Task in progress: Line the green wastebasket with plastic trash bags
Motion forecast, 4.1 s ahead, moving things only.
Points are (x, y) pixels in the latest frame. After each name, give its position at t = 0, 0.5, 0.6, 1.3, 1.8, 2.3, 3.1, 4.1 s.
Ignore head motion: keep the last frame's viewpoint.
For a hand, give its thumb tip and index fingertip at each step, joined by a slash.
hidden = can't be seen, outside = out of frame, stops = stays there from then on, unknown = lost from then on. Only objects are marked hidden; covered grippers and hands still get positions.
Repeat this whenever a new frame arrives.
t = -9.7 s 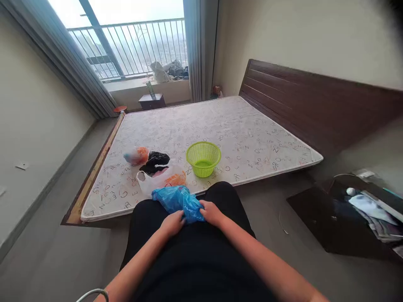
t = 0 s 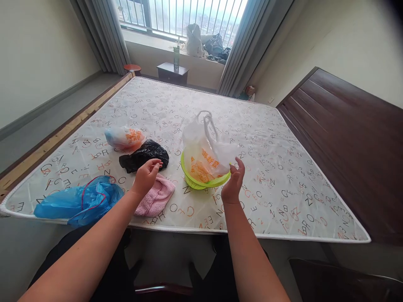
white plastic bag with orange print: (207, 157) (205, 159) (205, 159) (199, 163) (188, 178) (188, 170) stops
green plastic wastebasket: (205, 171) (205, 171) (205, 171) (197, 171) (189, 187) (193, 178) stops
left hand: (159, 164)/(161, 161) (162, 168)/(165, 167) (163, 169)/(166, 167) (164, 168)/(166, 163) (165, 169)/(170, 164) (172, 171)/(173, 163) (172, 171)/(174, 163) (175, 177)/(178, 172)
right hand: (235, 170)/(235, 160) (208, 175)/(208, 171) (212, 175)/(208, 172) (218, 176)/(224, 160) (213, 173)/(214, 164) (189, 184)/(187, 173) (197, 181)/(191, 179) (194, 180)/(191, 179)

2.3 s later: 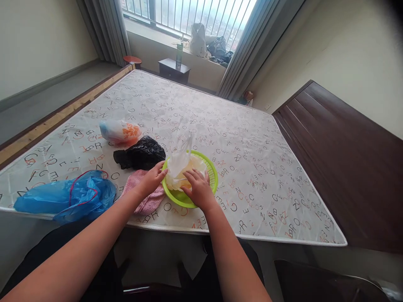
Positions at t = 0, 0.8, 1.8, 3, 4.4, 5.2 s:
left hand: (169, 170)/(170, 162) (169, 170)/(171, 161) (173, 176)/(175, 171) stops
right hand: (186, 184)/(184, 173) (194, 182)/(188, 179) (191, 180)/(187, 179) (191, 182)/(187, 180) (190, 185)/(185, 182) (189, 186)/(184, 183)

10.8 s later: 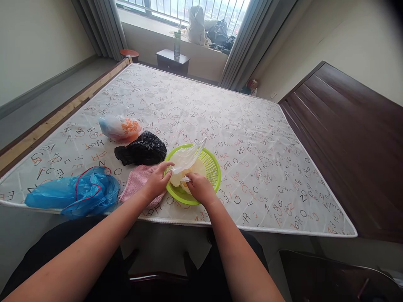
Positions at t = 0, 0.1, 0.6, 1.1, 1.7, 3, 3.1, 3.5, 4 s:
right hand: (189, 180)/(185, 179) (189, 180)/(185, 179) (189, 180)/(185, 179) (189, 181)/(185, 180) (189, 181)/(185, 180) (189, 180)/(185, 179) (189, 179)/(185, 178) (197, 170)/(192, 174) (221, 168)/(208, 169)

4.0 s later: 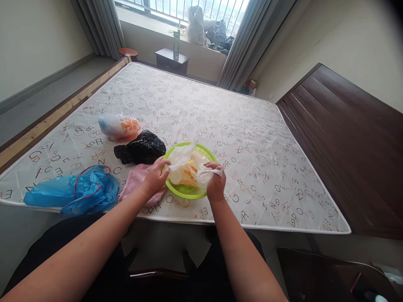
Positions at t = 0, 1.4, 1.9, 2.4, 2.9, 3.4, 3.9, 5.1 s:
white plastic bag with orange print: (190, 168) (196, 169) (195, 166) (195, 167) (201, 166) (198, 161) (199, 163) (195, 166)
left hand: (168, 168)/(171, 165) (151, 150)/(148, 152) (146, 146)/(142, 152) (158, 153)/(151, 148) (164, 161)/(161, 150) (138, 143)/(145, 145) (139, 144)/(150, 142) (172, 176)/(178, 177)
right hand: (220, 166)/(207, 168) (253, 168)/(243, 174) (233, 183)/(231, 174) (256, 181)/(239, 168) (244, 166)/(251, 167) (250, 168)/(252, 167) (238, 170)/(240, 164) (243, 170)/(245, 167)

